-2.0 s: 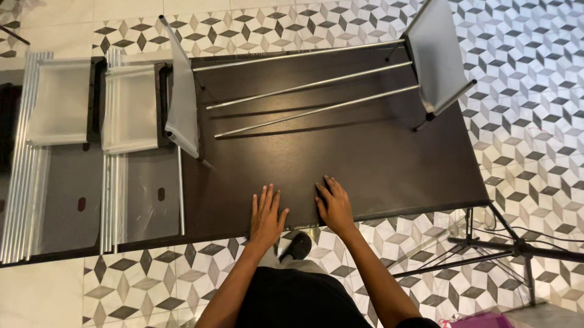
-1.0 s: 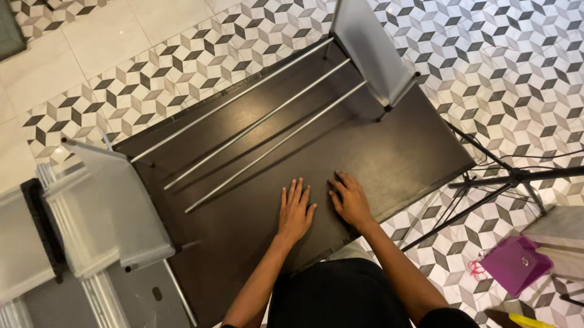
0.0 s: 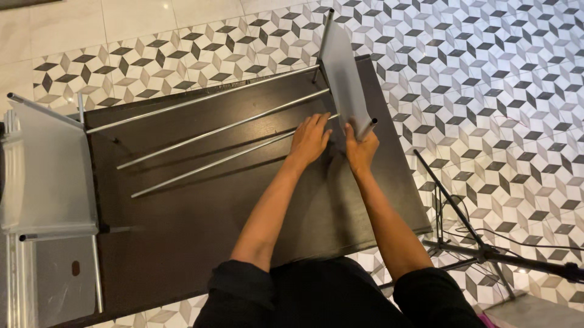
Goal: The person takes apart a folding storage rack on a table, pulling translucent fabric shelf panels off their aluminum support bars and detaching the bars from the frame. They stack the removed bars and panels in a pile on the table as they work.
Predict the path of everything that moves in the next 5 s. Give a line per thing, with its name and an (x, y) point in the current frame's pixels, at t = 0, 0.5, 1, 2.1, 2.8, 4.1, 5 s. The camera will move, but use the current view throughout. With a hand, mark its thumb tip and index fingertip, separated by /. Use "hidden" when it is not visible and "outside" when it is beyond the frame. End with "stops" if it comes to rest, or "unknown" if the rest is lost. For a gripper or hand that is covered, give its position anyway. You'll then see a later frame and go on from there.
left hand: (330, 130)/(328, 113) (340, 124)/(330, 121) (339, 123)/(331, 121) (340, 124)/(331, 127) (340, 124)/(329, 128) (341, 123)/(331, 133) (339, 128)/(326, 131)

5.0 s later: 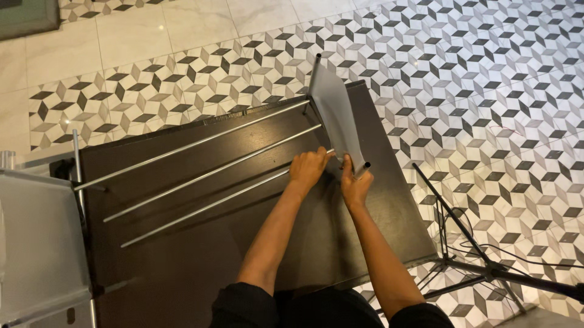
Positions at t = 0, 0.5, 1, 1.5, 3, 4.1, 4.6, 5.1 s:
aluminum support bar: (228, 197) (220, 205) (226, 202) (226, 207) (232, 202) (225, 209) stops
right hand: (346, 158)/(344, 157) (345, 155)/(345, 153) (346, 154)/(345, 158) (347, 153)/(347, 154) (339, 155)/(342, 150) (330, 185)/(327, 153) (333, 158)/(336, 139) (334, 152)/(334, 137)

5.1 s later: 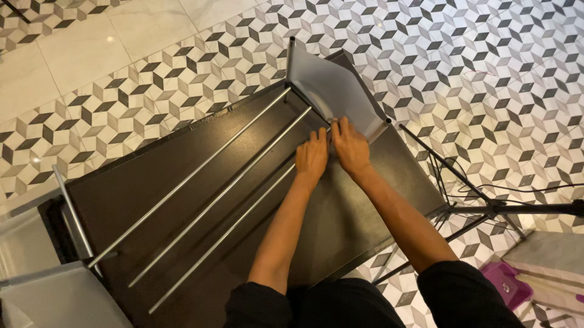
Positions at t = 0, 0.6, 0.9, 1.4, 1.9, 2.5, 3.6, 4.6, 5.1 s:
aluminum support bar: (240, 218) (240, 236) (237, 236) (247, 225) (255, 215) (293, 221) (291, 258) outside outside
translucent rack end panel with black bracket: (334, 91) (332, 92) (355, 89) (346, 87) (337, 78) stops
left hand: (325, 135)/(321, 135) (325, 131)/(322, 148) (319, 139)/(313, 156) (328, 146)/(322, 147) (346, 173)/(342, 169) (325, 212)/(327, 202) (287, 279)/(276, 267) outside outside
right hand: (338, 135)/(337, 119) (342, 136)/(335, 120) (357, 129)/(348, 114) (347, 149)/(343, 129) (359, 167)/(354, 165) (393, 181)/(391, 180) (354, 236)/(356, 231) outside outside

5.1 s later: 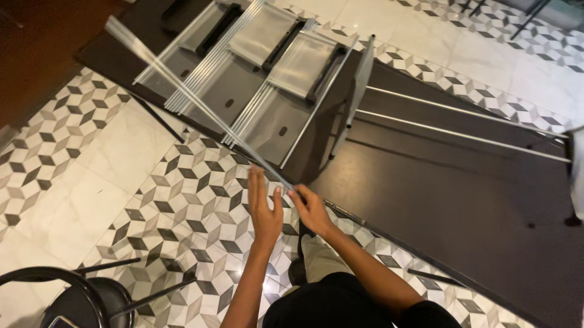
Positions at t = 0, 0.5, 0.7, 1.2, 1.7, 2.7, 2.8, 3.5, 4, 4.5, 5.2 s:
aluminum support bar: (204, 108) (312, 59) (330, 46) (334, 67) (337, 106) (324, 108) (324, 107) (321, 112) stops
left hand: (278, 189)/(260, 169) (295, 170)/(294, 160) (295, 158)/(297, 148) (300, 164)/(302, 155) (290, 164)/(295, 155) (281, 153)/(287, 135) (281, 152)/(287, 135) (284, 152)/(290, 138) (302, 165)/(306, 147) (324, 199)/(327, 170) (368, 233)/(367, 211)
right hand: (291, 193)/(291, 194) (300, 127)/(297, 119) (302, 129)/(309, 114) (307, 134)/(317, 123) (315, 147)/(324, 137) (305, 145)/(314, 135) (305, 143)/(314, 135) (306, 149)/(314, 141) (310, 174)/(316, 166) (340, 198)/(348, 188) (394, 233)/(400, 221)

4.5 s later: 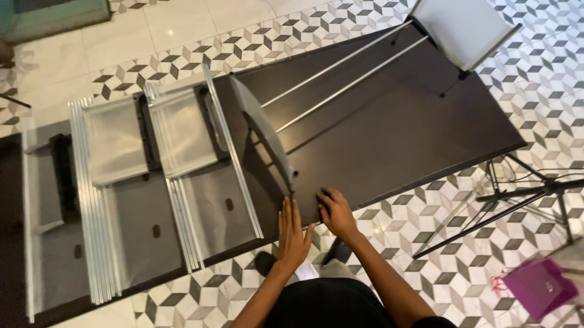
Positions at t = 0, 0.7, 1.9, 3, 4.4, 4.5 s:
translucent rack end panel with black bracket: (459, 27) (459, 27) (459, 27) (459, 27) (473, 39) (473, 41)
left hand: (314, 223)/(293, 199) (364, 210)/(347, 195) (348, 118)/(331, 97) (368, 100)/(358, 79) (433, 63)/(421, 66) (433, 63)/(421, 67)
right hand: (321, 206)/(319, 193) (379, 191)/(374, 179) (384, 78)/(381, 60) (420, 71)/(423, 58) (452, 61)/(454, 45) (453, 61)/(454, 45)

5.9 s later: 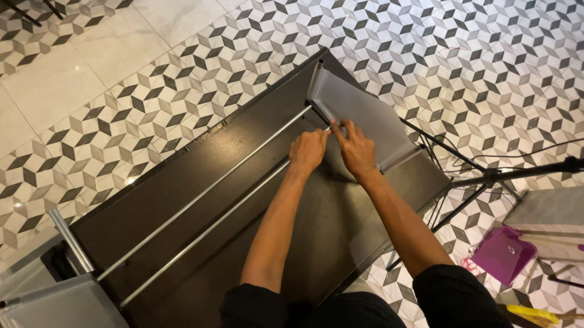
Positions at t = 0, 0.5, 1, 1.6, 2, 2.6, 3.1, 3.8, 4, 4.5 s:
aluminum support bar: (226, 215) (237, 230) (241, 217) (237, 225) (235, 223) (242, 235) (236, 226) (235, 224) (243, 232) (240, 228)
left hand: (328, 133)/(320, 140) (327, 131)/(320, 142) (322, 131)/(315, 135) (323, 131)/(314, 138) (323, 132)/(311, 142) (320, 135)/(313, 151) (323, 139)/(315, 146) (323, 139)/(314, 146) (319, 134)/(316, 151) (317, 140)/(312, 148)
right hand: (345, 138)/(332, 121) (342, 144)/(331, 124) (341, 130)/(333, 125) (342, 124)/(338, 124) (338, 127)/(332, 124) (339, 131)/(333, 128) (340, 131)/(334, 128) (341, 132)/(336, 128) (342, 133)/(337, 128) (348, 128)/(342, 123)

